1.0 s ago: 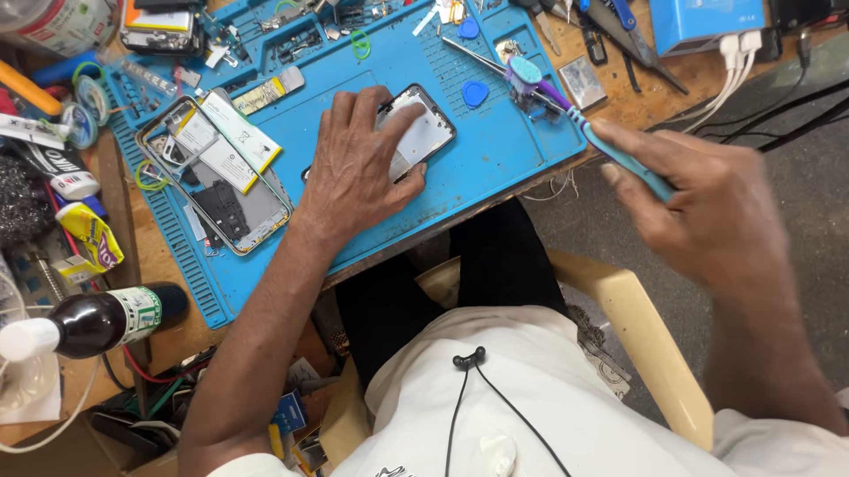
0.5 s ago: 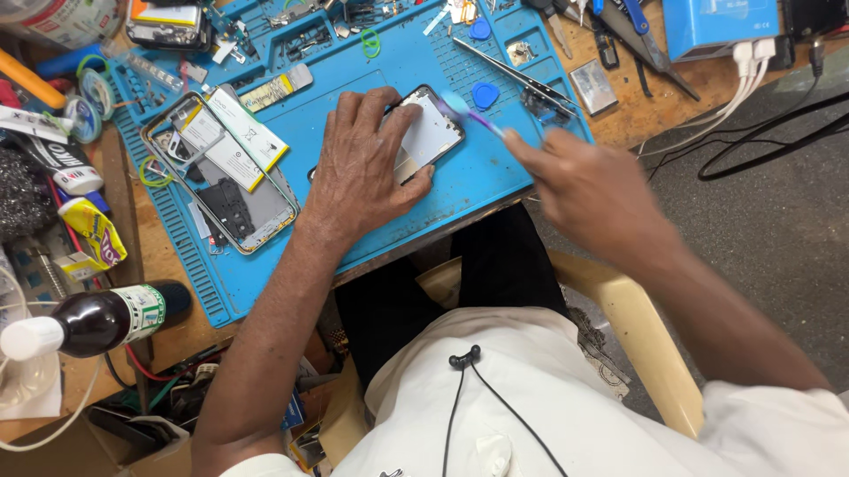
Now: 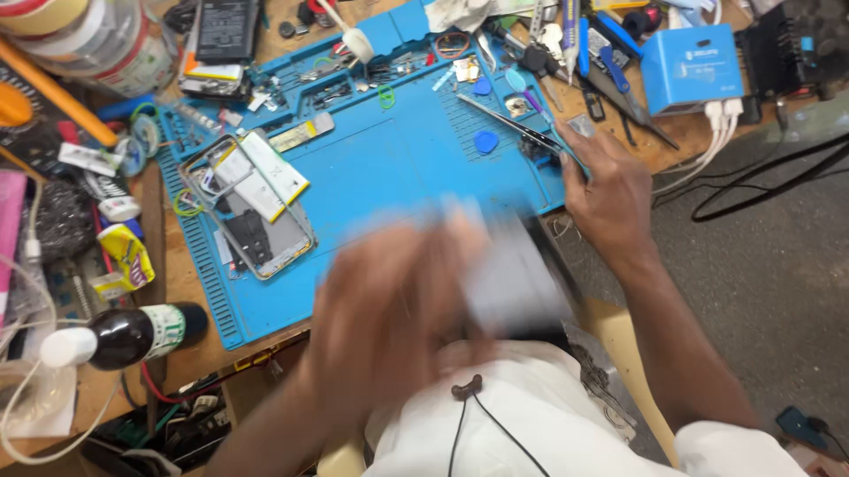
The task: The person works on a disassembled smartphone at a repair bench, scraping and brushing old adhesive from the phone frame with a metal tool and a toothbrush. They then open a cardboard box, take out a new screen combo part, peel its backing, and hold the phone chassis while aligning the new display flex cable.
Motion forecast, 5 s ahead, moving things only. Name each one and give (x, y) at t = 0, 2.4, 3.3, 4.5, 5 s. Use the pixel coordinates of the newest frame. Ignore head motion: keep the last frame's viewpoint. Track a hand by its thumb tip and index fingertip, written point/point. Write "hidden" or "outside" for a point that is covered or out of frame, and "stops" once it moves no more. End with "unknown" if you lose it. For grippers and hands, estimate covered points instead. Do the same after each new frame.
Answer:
smartphone chassis: (504, 278) (443, 197) stops
holographic purple cardboard box: hidden (777, 41) (495, 229) (435, 181) (369, 195)
white and red LCD packet: hidden hidden hidden (502, 226) (468, 259)
left hand: (481, 292)/(454, 202) (440, 255)/(433, 161) (411, 241)/(442, 215) (330, 252)/(360, 206) (306, 203)/(341, 154)
right hand: (561, 161)/(555, 120) (684, 268)/outside (611, 238)/(631, 153) (518, 285)/(509, 228) (506, 302)/(511, 237)

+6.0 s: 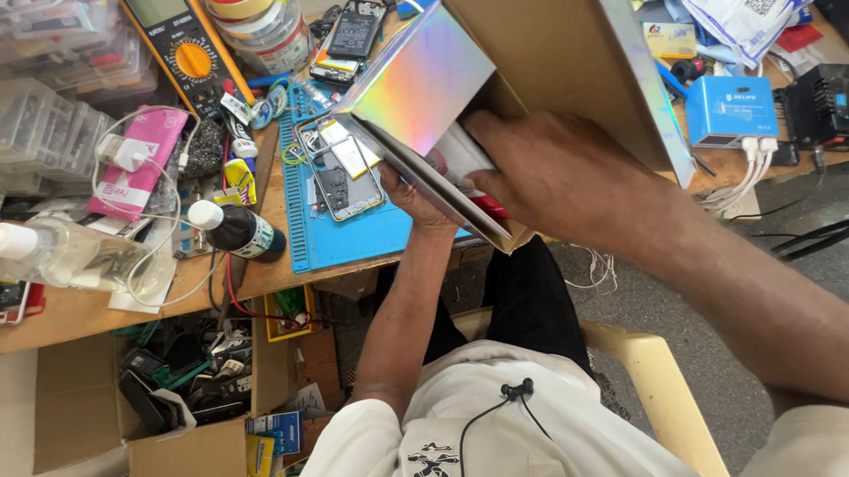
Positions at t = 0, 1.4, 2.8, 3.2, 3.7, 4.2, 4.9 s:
holographic purple cardboard box: (444, 126) (480, 130) (457, 87) (448, 89) (402, 64) (431, 60) outside
white and red LCD packet: (467, 166) (510, 145) (483, 112) (488, 113) outside (747, 53) outside
left hand: (377, 166)/(405, 128) (411, 144)/(446, 121) (381, 88)/(420, 72) (379, 86)/(419, 70) (353, 90)/(375, 59) (366, 73)/(400, 43) outside
right hand: (482, 180)/(488, 137) (503, 128)/(505, 72) (458, 77)/(460, 63) (453, 75)/(469, 63) outside (807, 36)/(780, 24) outside

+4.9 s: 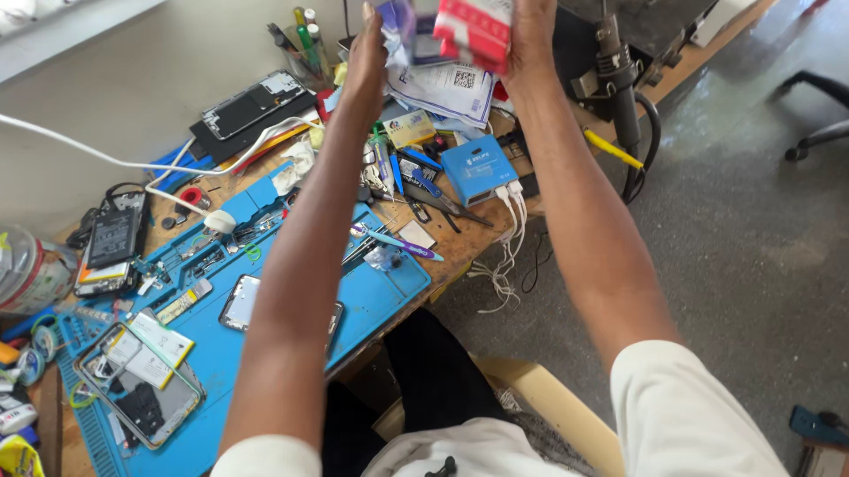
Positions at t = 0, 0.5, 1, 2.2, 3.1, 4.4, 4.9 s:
holographic purple cardboard box: (414, 29) (444, 46) stops
white and red LCD packet: (475, 24) (336, 145) (368, 163) (366, 160) hidden (324, 182) (361, 163)
white and red LCD packet: hidden (340, 239) (250, 218) (193, 246) (168, 314) (239, 293) (230, 253)
left hand: outside (302, 170)/(336, 154) (267, 209)/(267, 190) (137, 261)/(193, 191) (254, 313)/(278, 213) (190, 252)/(294, 211) (157, 220)/(204, 184)
right hand: outside (361, 128)/(348, 127) (385, 151)/(378, 136) (383, 145)/(379, 128) (264, 279)/(234, 266) (229, 122)/(239, 125) (364, 188)/(376, 121)

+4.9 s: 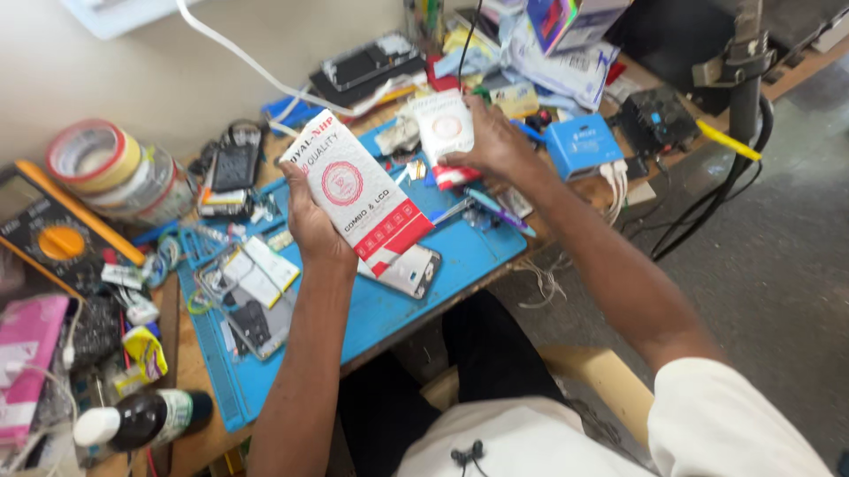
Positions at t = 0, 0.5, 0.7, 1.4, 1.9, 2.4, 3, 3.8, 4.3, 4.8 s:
smartphone chassis: (402, 269) (402, 269) (402, 269) (402, 269) (402, 269) (402, 269) (402, 269) (402, 269) (402, 269) (379, 256)
white and red LCD packet: (448, 135) (532, 156) (536, 168) (366, 214) (395, 248) (387, 283) (259, 249) stops
white and red LCD packet: (353, 191) (317, 35) (307, 75) (343, 91) (343, 91) (343, 91) (343, 91) (343, 91) hidden hidden
replacement display with orange flex cable: hidden hidden hidden hidden hidden (404, 123) (417, 157) (405, 203) (446, 184) (462, 266)
left hand: (281, 155)/(320, 130) (397, 7)/(402, 4) (378, 57)/(372, 55) (293, 209)/(360, 166) (372, 246)/(406, 206) (371, 268)/(410, 243) (350, 217)/(345, 187) (403, 238)/(399, 222) (359, 248)/(348, 217) (342, 246)/(327, 222)
right hand: (447, 160)/(470, 95) (549, 167)/(565, 114) (553, 182)/(570, 132) (468, 196)/(473, 171) (433, 216)/(418, 207) (425, 38)/(422, 55) (437, 88)/(431, 97) (424, 228)/(419, 213) (459, 206)/(449, 190) (487, 284)/(470, 271)

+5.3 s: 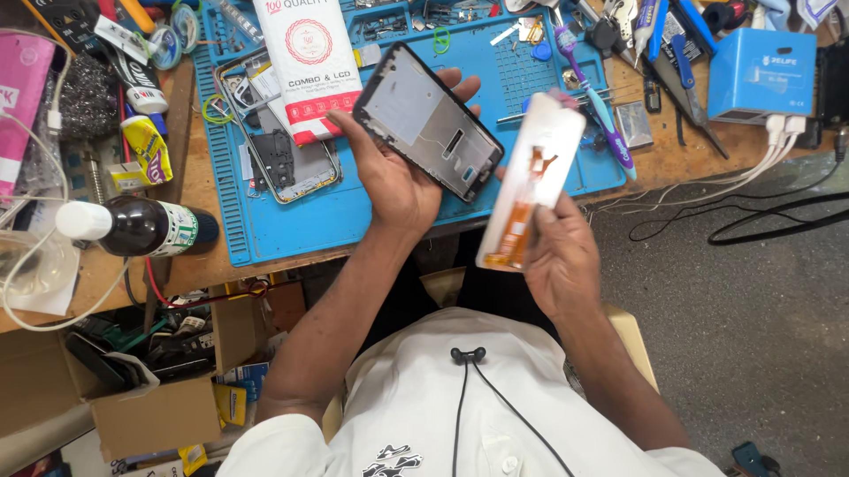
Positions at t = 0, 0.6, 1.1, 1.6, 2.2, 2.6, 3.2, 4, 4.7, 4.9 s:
smartphone chassis: (427, 122) (397, 138) (412, 125) (403, 122) (402, 130) (396, 131) (330, 154) (480, 96) (473, 92) (481, 95)
replacement display with orange flex cable: (531, 183) (603, 108) (534, 79) (533, 94) (638, 67) (562, 74) (455, 116) (443, 127) stops
left hand: (325, 118)/(422, 67) (287, 127)/(389, 70) (316, 115)/(399, 57) (326, 118)/(401, 55) (314, 115)/(397, 52) (297, 113)/(364, 51) (238, 143)/(299, 78) (447, 170)/(439, 157) (474, 166)/(470, 134) (473, 166)/(468, 132)
right hand: (557, 212)/(541, 183) (641, 150)/(592, 107) (524, 157)/(566, 73) (517, 182)/(573, 88) (620, 131)/(628, 63) (597, 94)/(556, 67) (489, 130)/(496, 104) (544, 164)/(476, 132) (549, 147)/(501, 126) (532, 165)/(488, 130)

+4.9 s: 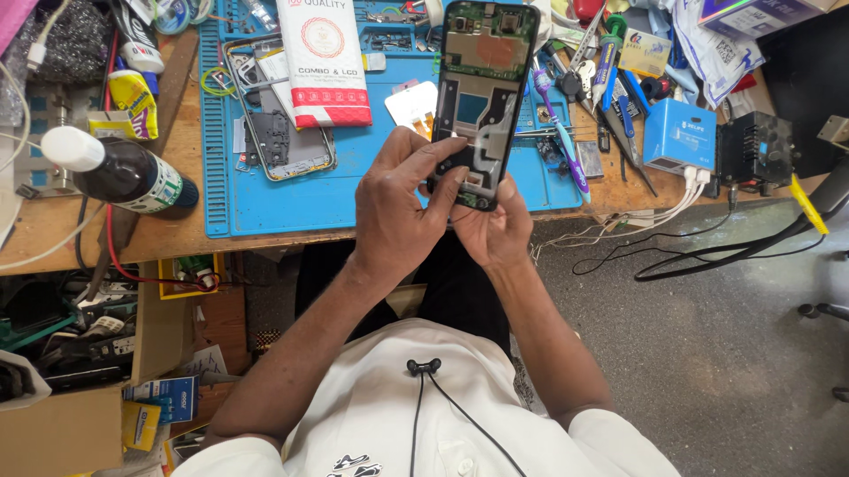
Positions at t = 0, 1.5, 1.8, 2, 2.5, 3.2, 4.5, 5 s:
teal and purple toothbrush: (561, 130) (561, 130) (561, 130) (561, 130) (561, 130) (561, 130) (566, 78) (582, 100)
smartphone chassis: (483, 106) (396, 159) (390, 158) (389, 157) (334, 159) (335, 156) (345, 157) (349, 156)
metal tweezers: (537, 133) (537, 133) (537, 133) (537, 133) (537, 133) (537, 133) (514, 134) (538, 124)
left hand: (462, 171)/(462, 141) (374, 160)/(363, 112) (366, 158)/(347, 111) (360, 157)/(353, 113) (319, 157)/(326, 104) (297, 148)/(326, 108) (310, 142)/(326, 103) (312, 142)/(332, 103)
right hand: (508, 182)/(470, 149) (449, 158)/(446, 159) (431, 177)/(439, 167) (434, 166)/(432, 166) (543, 147)/(541, 129) (631, 153)/(632, 135) (545, 144)/(542, 129) unknown

